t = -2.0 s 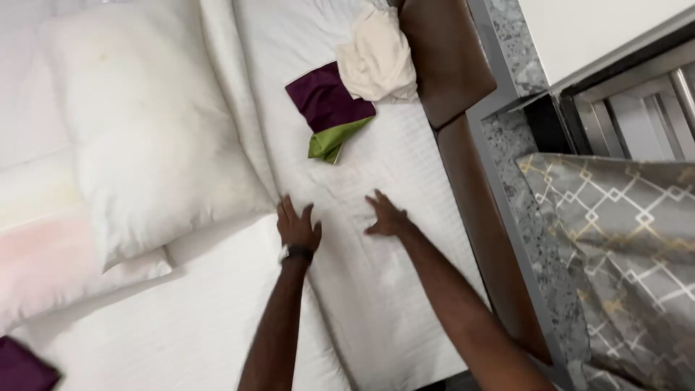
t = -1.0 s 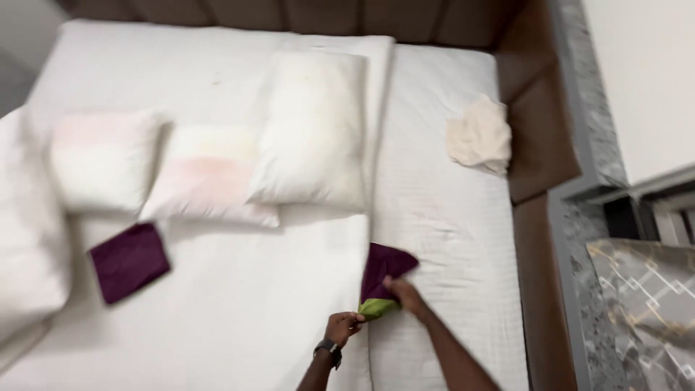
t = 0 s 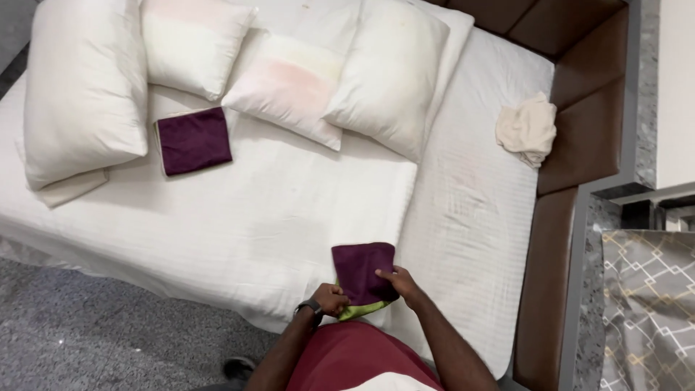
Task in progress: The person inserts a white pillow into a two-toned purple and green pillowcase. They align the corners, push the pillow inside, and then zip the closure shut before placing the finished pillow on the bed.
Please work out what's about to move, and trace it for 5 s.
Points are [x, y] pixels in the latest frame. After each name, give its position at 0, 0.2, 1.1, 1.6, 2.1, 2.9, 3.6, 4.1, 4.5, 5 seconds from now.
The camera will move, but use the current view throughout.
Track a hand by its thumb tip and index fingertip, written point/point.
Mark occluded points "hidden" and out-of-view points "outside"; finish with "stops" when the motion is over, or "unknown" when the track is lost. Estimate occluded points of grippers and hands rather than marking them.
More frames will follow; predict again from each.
purple and green pillowcase: [364, 277] [360, 281] [329, 278] [330, 294] [332, 287] [302, 177] stops
crumpled cream cloth: [527, 129] [527, 129] [527, 129] [527, 129] [527, 129] [527, 129] [527, 129] [527, 129] [542, 138] [436, 266]
left hand: [349, 299]/[344, 302] [336, 291]/[336, 296] [309, 299]/[299, 289] [310, 308]/[301, 307] [310, 289]/[293, 284] [272, 225]/[254, 222] [404, 259]/[406, 235] [429, 267]/[427, 223] [424, 269]/[423, 227] [435, 274]/[417, 247]
right hand: [376, 270]/[385, 270] [373, 280]/[377, 283] [358, 285]/[361, 277] [358, 306]/[364, 295] [361, 286]/[368, 276] [350, 209]/[354, 201] [450, 288]/[469, 274] [503, 199]/[516, 194] [533, 158]/[533, 157] [433, 307]/[430, 305]

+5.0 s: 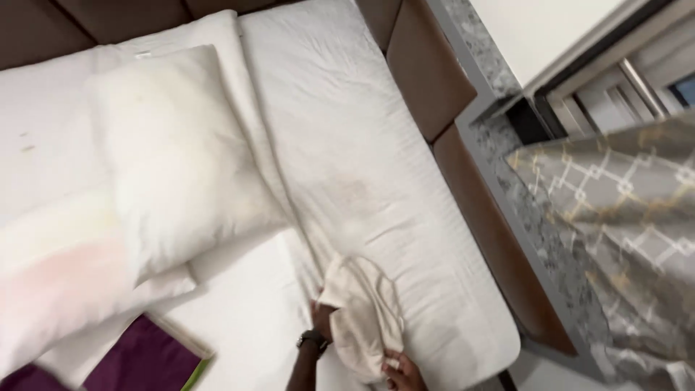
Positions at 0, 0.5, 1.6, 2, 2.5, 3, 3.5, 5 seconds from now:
crumpled cream cloth: [363, 315] outside outside outside outside outside outside outside
left hand: [363, 332]/[334, 308] outside outside outside outside outside outside outside
right hand: [383, 362]/[382, 353] outside outside outside outside outside outside outside

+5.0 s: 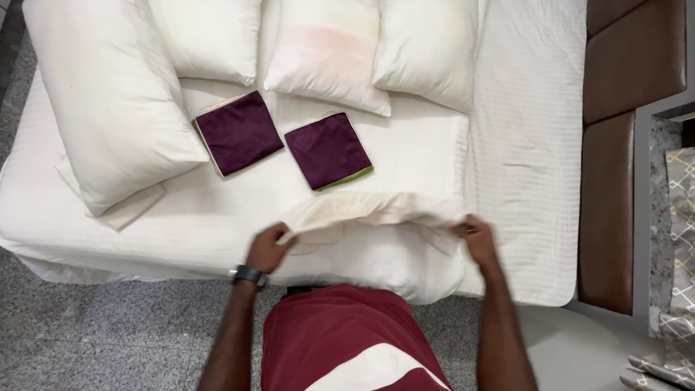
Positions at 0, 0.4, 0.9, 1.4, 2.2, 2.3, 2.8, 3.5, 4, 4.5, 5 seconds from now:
purple and green pillowcase: [328, 151] [328, 151] [328, 151] [328, 151] [328, 179] [334, 208] [345, 243] [338, 247] [345, 257] [352, 266] [398, 254]
crumpled cream cloth: [375, 217] [348, 229] [403, 214] [472, 159] stops
small white pillow with pink patch: [326, 54] [326, 54] [326, 54] [326, 54] [326, 54] [326, 54] [326, 54] [314, 145] [333, 213] [342, 205] [334, 208]
left hand: [298, 237]/[293, 239] [362, 251]/[359, 254] [343, 246]/[339, 243] [324, 217]/[321, 218] [308, 202]/[291, 196] [307, 207]/[297, 205] [322, 263]/[313, 262] [317, 261]/[310, 263] [318, 248]/[316, 244] [341, 221]/[330, 225] [317, 235]/[315, 252]
right hand: [455, 226]/[451, 228] [358, 269]/[360, 271] [444, 179]/[446, 179] [403, 172]/[411, 161] [351, 211]/[354, 211] [349, 247]/[355, 251] [392, 125]/[401, 124] [338, 212]/[351, 218] [369, 279]/[363, 266] [378, 254]/[381, 248] [419, 244]/[411, 251]

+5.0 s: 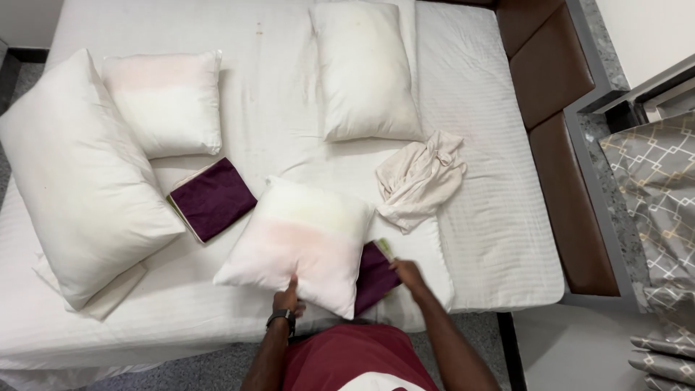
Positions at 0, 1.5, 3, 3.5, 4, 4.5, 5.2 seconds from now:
purple and green pillowcase: [376, 275] [303, 203] [314, 248] [324, 222] [290, 204] stops
small white pillow with pink patch: [302, 244] [305, 288] [305, 288] [305, 288] [318, 268] [327, 264] [382, 202]
left hand: [296, 275]/[299, 294] [245, 224]/[246, 225] [284, 290]/[274, 286] [255, 283]/[247, 271] [265, 284]/[237, 279] [286, 276]/[256, 282] [302, 286]/[292, 272]
right hand: [395, 262]/[389, 270] [370, 207]/[377, 192] [353, 272]/[346, 260] [371, 141]/[369, 133] [350, 268]/[370, 261] [352, 253]/[366, 254] [382, 249]/[391, 241]

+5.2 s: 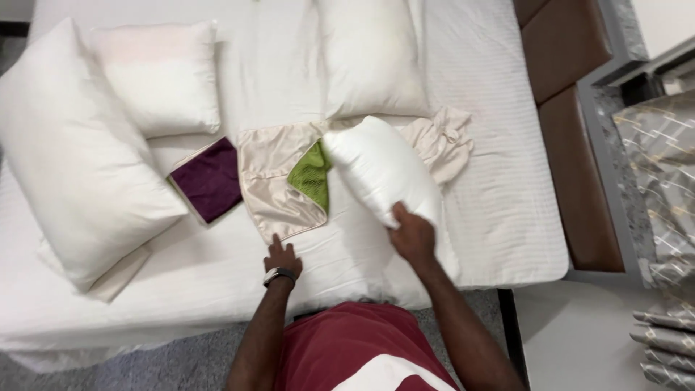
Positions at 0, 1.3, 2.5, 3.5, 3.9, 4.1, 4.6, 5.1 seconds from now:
purple and green pillowcase: [285, 181] [296, 219] [331, 167] [359, 188] [358, 199] stops
small white pillow with pink patch: [386, 176] [380, 201] [395, 253] [387, 265] stops
left hand: [299, 258]/[288, 245] [317, 291]/[318, 293] [313, 202]/[315, 191] [341, 206]/[359, 179] [370, 221]/[386, 200] [375, 223]/[362, 185] [367, 209]/[363, 195] [374, 214]/[376, 197]
right hand: [383, 224]/[392, 216] [418, 201]/[420, 208] [389, 299]/[391, 288] [378, 192]/[386, 198] [389, 193]/[395, 195] [390, 194]/[391, 194] [380, 203]/[388, 205] [382, 206]/[379, 194]

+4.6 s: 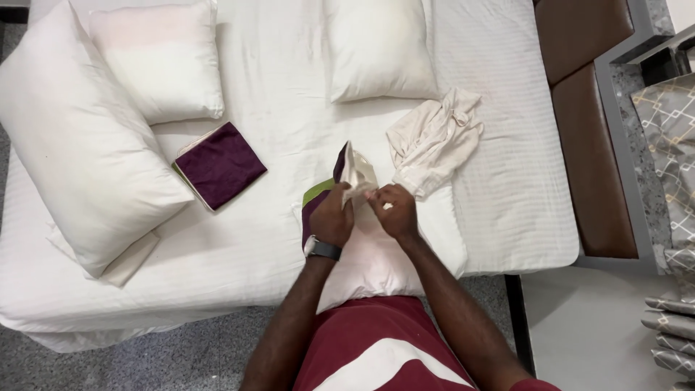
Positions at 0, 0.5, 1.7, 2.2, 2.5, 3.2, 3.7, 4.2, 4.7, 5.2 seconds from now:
purple and green pillowcase: [340, 185] [343, 185] [361, 186] [355, 187] [324, 189] [339, 161] [311, 56] [309, 168] stops
small white pillow with pink patch: [369, 258] [369, 258] [369, 258] [369, 258] [367, 247] [420, 212] [472, 127] [381, 227] [400, 222] [436, 160]
left hand: [353, 200]/[349, 186] [360, 205]/[361, 188] [352, 200]/[334, 205] [303, 200]/[297, 204] [276, 192]/[272, 181] [308, 120]/[315, 127] [314, 185]/[308, 173] [292, 237]/[290, 240] [367, 250]/[341, 230] [363, 214]/[347, 182]
right hand: [367, 194]/[375, 196] [369, 197]/[367, 184] [363, 207]/[364, 203] [410, 176]/[411, 179] [387, 206]/[410, 201] [416, 200]/[426, 188] [454, 204]/[463, 210] [407, 241]/[415, 232] [426, 217]/[451, 215] [481, 179]/[493, 150]

